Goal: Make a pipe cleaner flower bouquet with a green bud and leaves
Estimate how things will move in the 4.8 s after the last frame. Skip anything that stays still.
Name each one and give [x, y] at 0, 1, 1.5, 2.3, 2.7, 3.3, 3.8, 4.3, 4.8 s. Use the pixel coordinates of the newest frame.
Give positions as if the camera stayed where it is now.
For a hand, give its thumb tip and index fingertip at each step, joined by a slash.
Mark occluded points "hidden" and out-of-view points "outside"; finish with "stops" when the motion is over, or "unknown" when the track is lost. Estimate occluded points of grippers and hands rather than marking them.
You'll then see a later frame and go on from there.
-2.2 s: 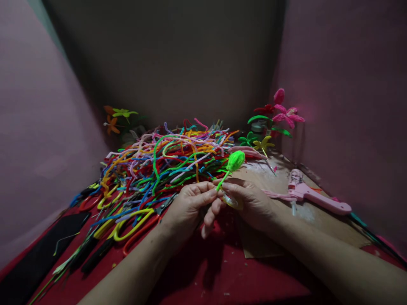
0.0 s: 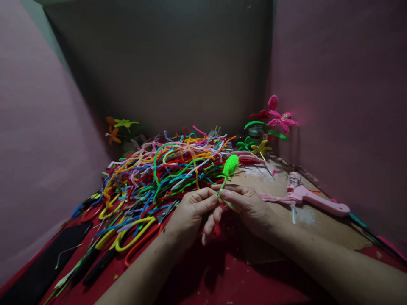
green pipe cleaner bud on a stem: [230, 169] [233, 168] [232, 167] [230, 167] [228, 169] [222, 179] stops
small roll of clear yellowish tape: [230, 205] hidden hidden hidden hidden hidden hidden [216, 207] [216, 209]
left hand: [220, 196]/[220, 210] [223, 196]/[223, 205] [221, 195]/[223, 204] [218, 198]/[223, 208] [202, 180]/[204, 181] [221, 160]/[217, 162] [222, 151]/[215, 160] [198, 135]/[193, 145] [219, 160]/[213, 166]
right hand: [222, 193]/[212, 192] [224, 190]/[212, 195] [223, 193]/[210, 193] [221, 197]/[218, 194] [221, 204]/[216, 199] [220, 216]/[214, 215] [220, 219]/[217, 220] [220, 224]/[216, 221] [220, 225]/[215, 222]

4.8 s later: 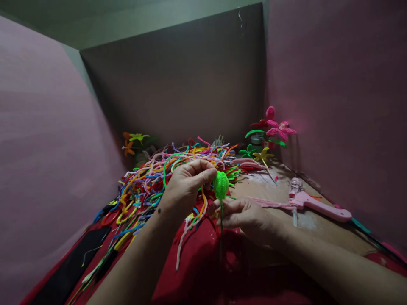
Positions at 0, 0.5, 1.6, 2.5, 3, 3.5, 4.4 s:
green pipe cleaner bud on a stem: [221, 188] [222, 187] [236, 169] [234, 173] [236, 175] [237, 174] [243, 172]
small roll of clear yellowish tape: [217, 213] [218, 213] [235, 204] [234, 208] [232, 209] [233, 208] [234, 205]
left hand: [218, 169]/[213, 174] [199, 158]/[197, 168] [227, 205]/[226, 206] [222, 202]/[222, 208] [224, 204]/[221, 212] [224, 203]/[224, 212] [226, 209]/[222, 201]
right hand: [221, 226]/[216, 224] [223, 226]/[218, 223] [227, 194]/[225, 191] [224, 198]/[220, 195] [224, 201]/[220, 197] [226, 200]/[222, 196] [227, 195]/[225, 192]

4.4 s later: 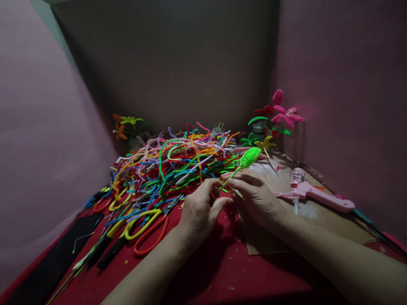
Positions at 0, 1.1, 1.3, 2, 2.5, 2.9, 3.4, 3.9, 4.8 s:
green pipe cleaner bud on a stem: [248, 159] [253, 163] [252, 160] [249, 163] [246, 160] [249, 162] [246, 160] [247, 158] [236, 158]
left hand: [228, 197]/[223, 190] [223, 194]/[227, 204] [220, 192]/[227, 203] [221, 192]/[220, 197] [225, 197]/[226, 205] [227, 196]/[225, 195] [228, 196]/[228, 204] [221, 194]/[226, 205] [226, 192]/[228, 201]
right hand: [229, 183]/[228, 179] [228, 189]/[221, 183] [230, 191]/[222, 185] [226, 188]/[223, 180] [227, 188]/[221, 182] [227, 184]/[222, 180] [226, 192]/[217, 184] [227, 192]/[221, 188] [226, 188]/[217, 186]

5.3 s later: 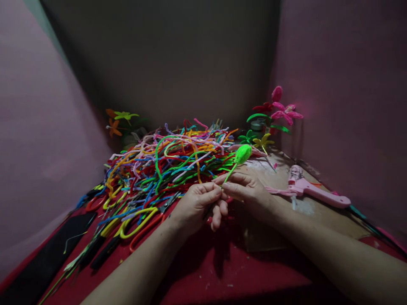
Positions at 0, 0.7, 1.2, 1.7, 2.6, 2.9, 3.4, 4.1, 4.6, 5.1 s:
green pipe cleaner bud on a stem: [241, 157] [245, 156] [239, 154] [248, 155] [248, 153] [245, 151] [243, 148] [242, 144] [255, 140] [258, 141]
small roll of clear yellowish tape: hidden [233, 189] [231, 189] [233, 187] [232, 186] [233, 187] [237, 186] [235, 179] hidden hidden
left hand: [223, 189]/[226, 200] [226, 192]/[220, 195] [225, 191]/[223, 202] [224, 190]/[224, 198] [228, 194]/[228, 201] [226, 191]/[227, 198] [216, 182]/[222, 188] [204, 197]/[204, 211] [219, 208]/[229, 196] [246, 230]/[240, 236]
right hand: [225, 185]/[217, 183] [227, 178]/[221, 182] [230, 172]/[219, 182] [235, 170]/[220, 180] [232, 170]/[222, 184] [231, 175]/[221, 180] [232, 173]/[225, 179] [231, 169]/[224, 175] [240, 164]/[234, 169] [241, 166]/[236, 169]

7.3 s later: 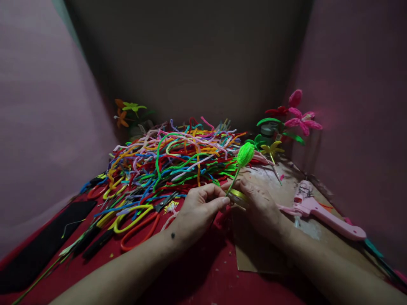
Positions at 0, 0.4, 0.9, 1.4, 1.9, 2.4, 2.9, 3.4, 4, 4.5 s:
green pipe cleaner bud on a stem: [244, 158] [243, 157] [240, 159] [239, 162] [248, 165] [250, 165] [253, 163] [253, 164] [239, 173] [241, 175]
left hand: [233, 200]/[226, 206] [229, 201]/[222, 208] [227, 202]/[218, 209] [226, 203]/[220, 211] [227, 204]/[222, 213] [227, 199]/[222, 207] [213, 183]/[212, 199] [186, 164]/[187, 171] [198, 177]/[195, 169] [202, 181]/[198, 170]
right hand: [240, 181]/[223, 189] [234, 188]/[221, 189] [233, 191]/[220, 189] [228, 195]/[220, 192] [228, 199]/[223, 195] [229, 196]/[225, 193] [232, 193]/[230, 190] [232, 201]/[230, 198] [226, 214]/[220, 208] [224, 215]/[219, 207]

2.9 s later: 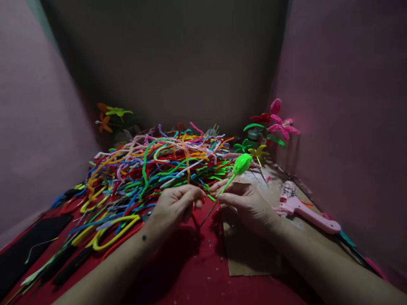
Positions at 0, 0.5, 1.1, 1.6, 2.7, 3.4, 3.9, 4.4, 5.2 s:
green pipe cleaner bud on a stem: [240, 167] [240, 168] [228, 177] [229, 179] [238, 169] [240, 170] [281, 143] [234, 176] [362, 185]
small roll of clear yellowish tape: hidden [220, 200] hidden hidden [228, 207] [223, 206] [261, 175] [280, 191] [315, 220]
left hand: [202, 189]/[202, 205] [175, 170]/[177, 177] [188, 183]/[185, 175] [191, 187]/[188, 176] [159, 168]/[156, 169] [175, 181]/[177, 194] [169, 181]/[169, 178] [211, 217]/[212, 219] [253, 206]/[252, 206]
right hand: [221, 197]/[219, 194] [222, 205]/[220, 202] [216, 219]/[210, 214] [214, 220]/[209, 212] [227, 204]/[222, 200] [225, 205]/[221, 202] [268, 166]/[268, 170] [222, 220]/[219, 218] [318, 227]/[310, 218]

